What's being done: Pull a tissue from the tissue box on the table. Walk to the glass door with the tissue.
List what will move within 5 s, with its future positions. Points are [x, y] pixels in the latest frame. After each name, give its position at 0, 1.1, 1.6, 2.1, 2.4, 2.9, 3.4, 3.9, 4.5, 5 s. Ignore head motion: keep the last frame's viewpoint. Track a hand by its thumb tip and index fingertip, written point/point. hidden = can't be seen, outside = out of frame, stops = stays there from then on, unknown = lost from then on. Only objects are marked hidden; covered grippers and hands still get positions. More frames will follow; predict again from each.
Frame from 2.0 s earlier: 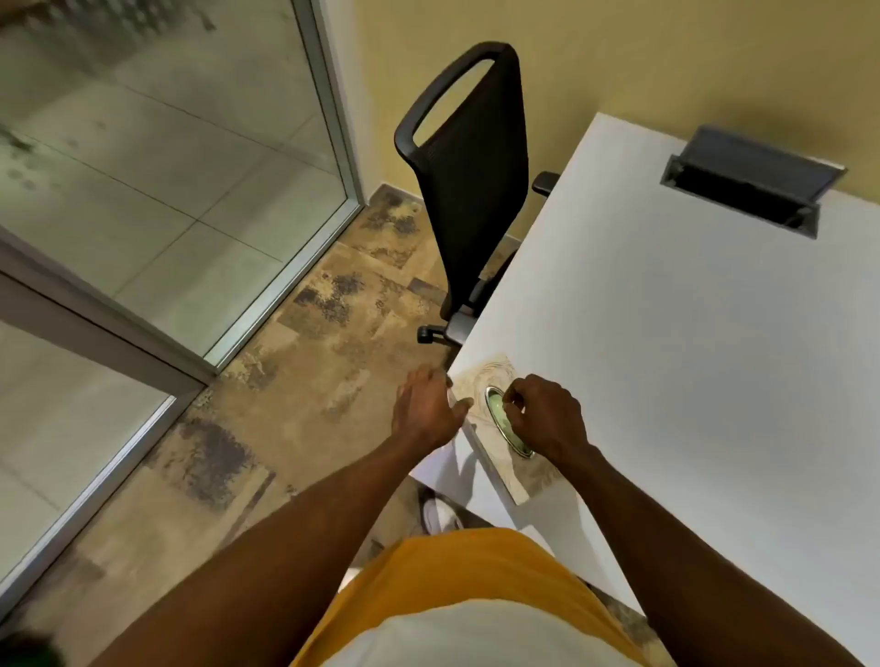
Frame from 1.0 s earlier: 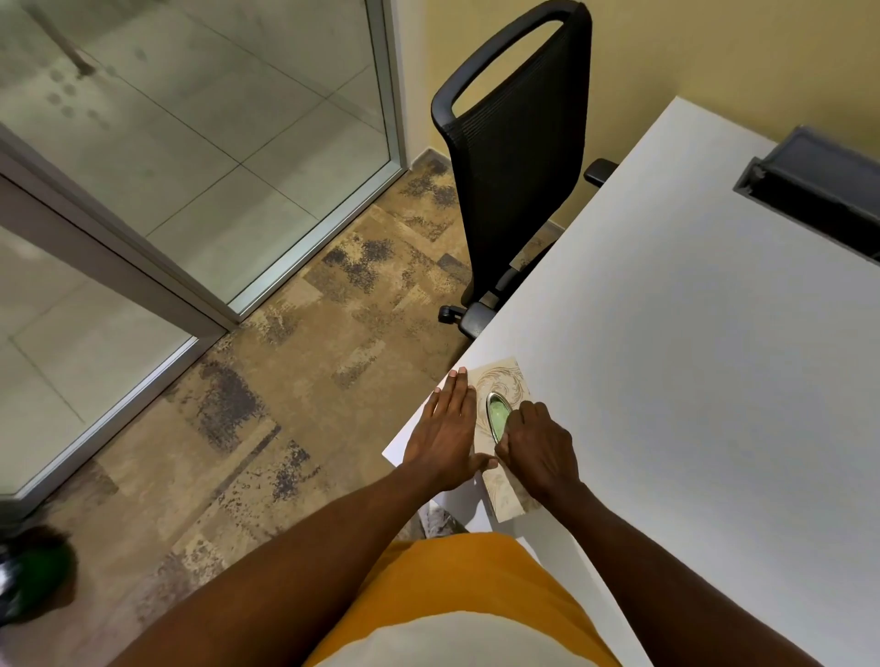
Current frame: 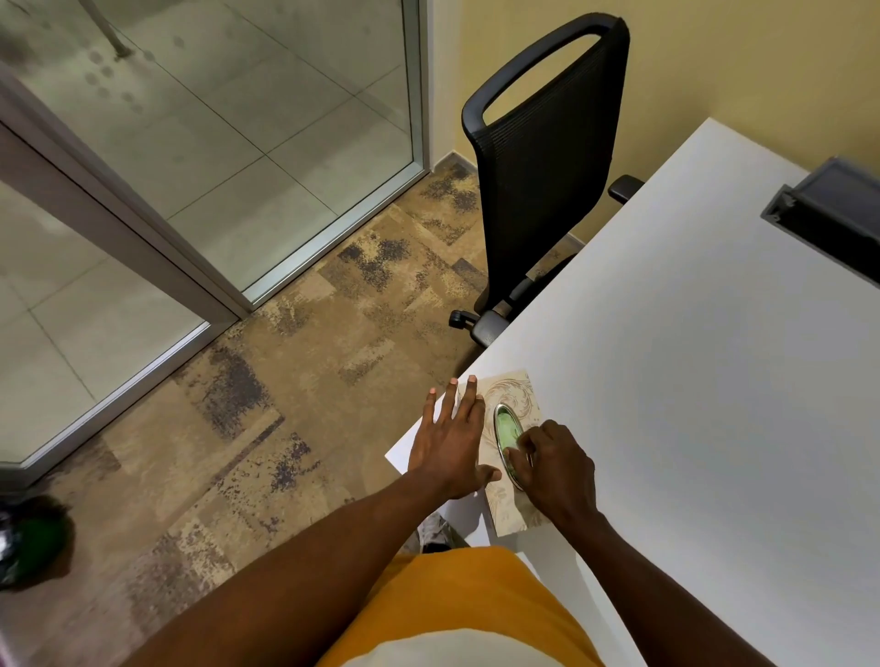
white tissue: hidden [510, 351] [433, 344] [267, 354] [153, 357] [17, 389] outside outside outside outside
left hand: [500, 467]/[477, 392] [499, 456]/[475, 401] [388, 324]/[414, 338] [242, 348]/[252, 354] [150, 392]/[138, 360] [12, 387]/[4, 370] outside outside outside outside
right hand: [509, 448]/[527, 442] [539, 355]/[531, 357] [469, 334]/[463, 334] [294, 322]/[290, 322] [177, 325]/[176, 326] [25, 358]/[26, 351] [5, 302]/outside outside outside outside

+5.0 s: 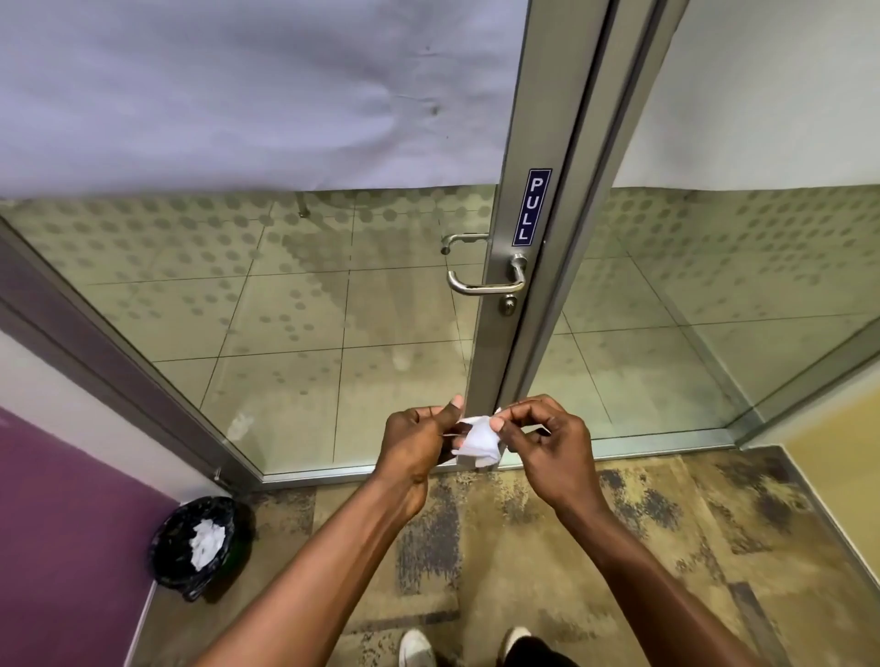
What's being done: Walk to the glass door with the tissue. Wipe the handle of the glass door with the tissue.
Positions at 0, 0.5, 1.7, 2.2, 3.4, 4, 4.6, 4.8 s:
white tissue: [480, 440] [492, 394] [550, 285] [522, 276] [481, 279] [517, 286] [488, 302] [489, 302]
left hand: [461, 399]/[461, 417] [482, 385]/[483, 377] [485, 283]/[482, 276] [478, 178]/[455, 97] [462, 190]/[445, 95] [464, 191]/[442, 96] [463, 192]/[444, 98] [455, 194]/[450, 99]
right hand: [496, 421]/[498, 423] [505, 383]/[511, 380] [565, 271]/[557, 270] [536, 290]/[525, 270] [477, 312]/[453, 281] [528, 297]/[524, 271] [501, 308]/[501, 294] [503, 304]/[499, 287]

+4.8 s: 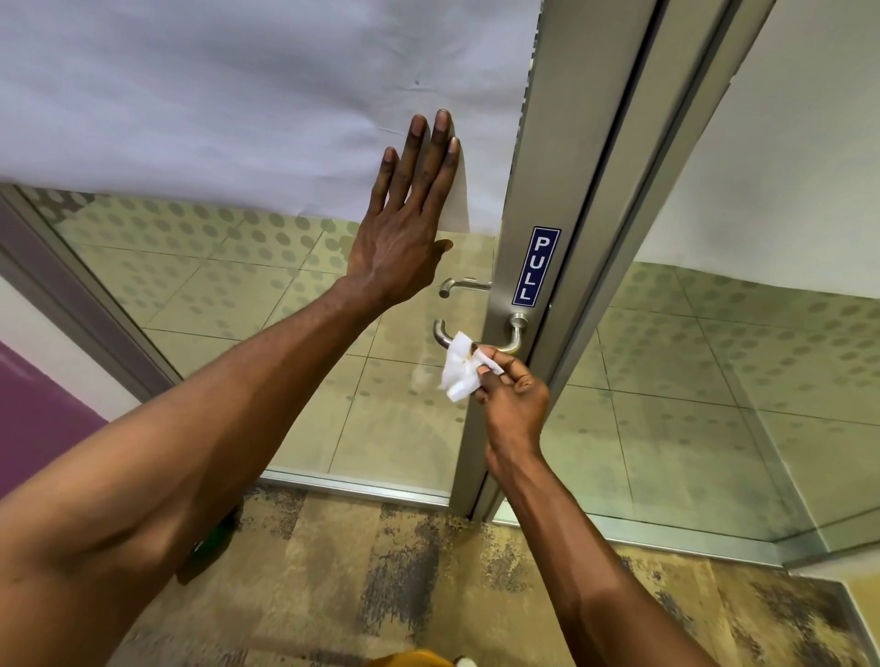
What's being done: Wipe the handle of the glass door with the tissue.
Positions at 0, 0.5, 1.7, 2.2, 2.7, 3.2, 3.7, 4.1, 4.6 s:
white tissue: [463, 367] [487, 373] [493, 404] [532, 343] [522, 337] [516, 334] [504, 350] stops
left hand: [448, 240]/[443, 140] [458, 362]/[467, 340] [479, 399]/[475, 388] [448, 290]/[448, 267] [450, 253]/[453, 208] [463, 247]/[452, 167] [454, 258]/[454, 168] stops
right hand: [480, 372]/[478, 353] [504, 373]/[504, 353] [486, 407]/[493, 386] [532, 345]/[533, 338] [537, 338]/[529, 330] [520, 336]/[528, 334] [515, 362]/[511, 344] [459, 350]/[456, 340] [520, 358]/[508, 342]

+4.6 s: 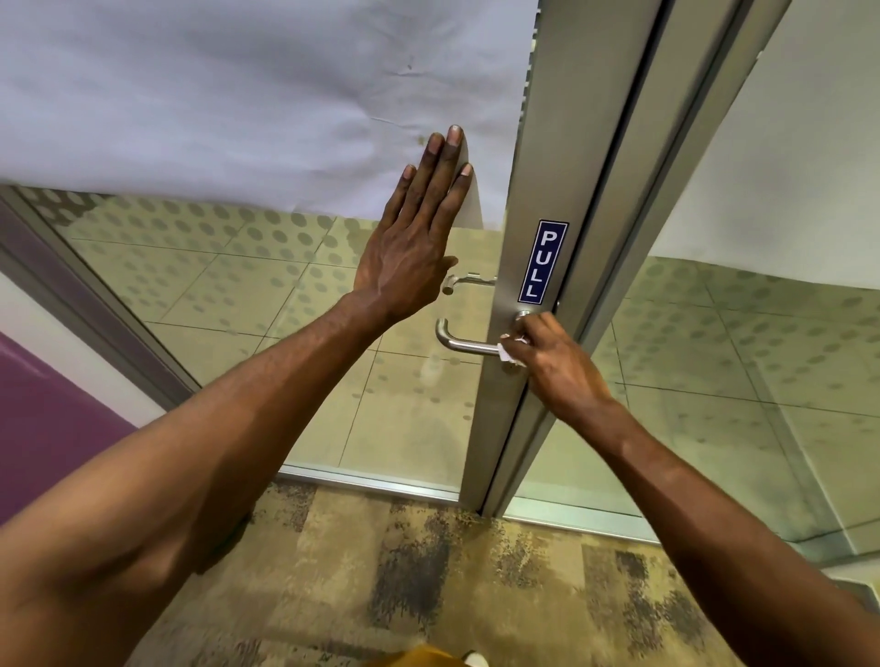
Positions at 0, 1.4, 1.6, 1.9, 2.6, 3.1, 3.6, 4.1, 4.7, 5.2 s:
white tissue: [509, 352] [481, 348] [510, 340] [518, 342] [486, 351] [434, 342] [522, 357] [510, 337] [441, 322] hidden
left hand: [451, 254]/[453, 156] [452, 258]/[453, 157] [448, 255]/[452, 157] [448, 254]/[455, 158] [427, 246]/[457, 157] [430, 250]/[454, 158] [424, 245]/[455, 157] [422, 246]/[457, 157] [420, 247]/[455, 155] [429, 248]/[457, 157]
right hand: [525, 359]/[514, 342] [505, 377]/[498, 350] [521, 371]/[517, 344] [520, 345]/[529, 340] [484, 374]/[493, 359] [437, 366]/[442, 344] [517, 369]/[530, 357] [528, 370]/[517, 336] [458, 351]/[447, 351] [421, 321]/[429, 329]

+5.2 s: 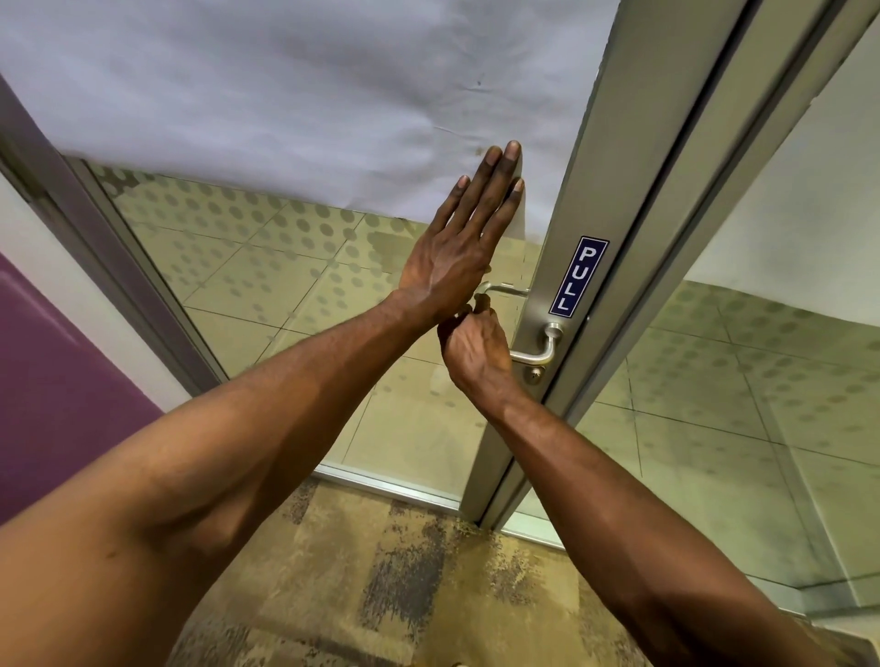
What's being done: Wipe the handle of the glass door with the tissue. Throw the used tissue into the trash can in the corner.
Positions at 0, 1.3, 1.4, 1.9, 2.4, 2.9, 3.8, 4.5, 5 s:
white tissue: hidden [544, 362] [540, 366] [448, 409] [329, 471] [283, 481] [117, 563] [101, 494] [142, 496]
left hand: [471, 253]/[512, 169] [441, 262]/[509, 178] [434, 271]/[498, 189] [405, 377]/[399, 381] [316, 457]/[318, 459] [278, 486]/[267, 474] [95, 575]/[89, 568] [11, 566]/[12, 578] [93, 551]/[91, 561]
right hand: [456, 322]/[461, 331] [546, 370]/[553, 361] [540, 377]/[547, 369] [457, 421]/[459, 403] [343, 465]/[323, 453] [293, 481]/[292, 465] [119, 555]/[119, 550] [107, 498]/[105, 492] [164, 486]/[150, 495]

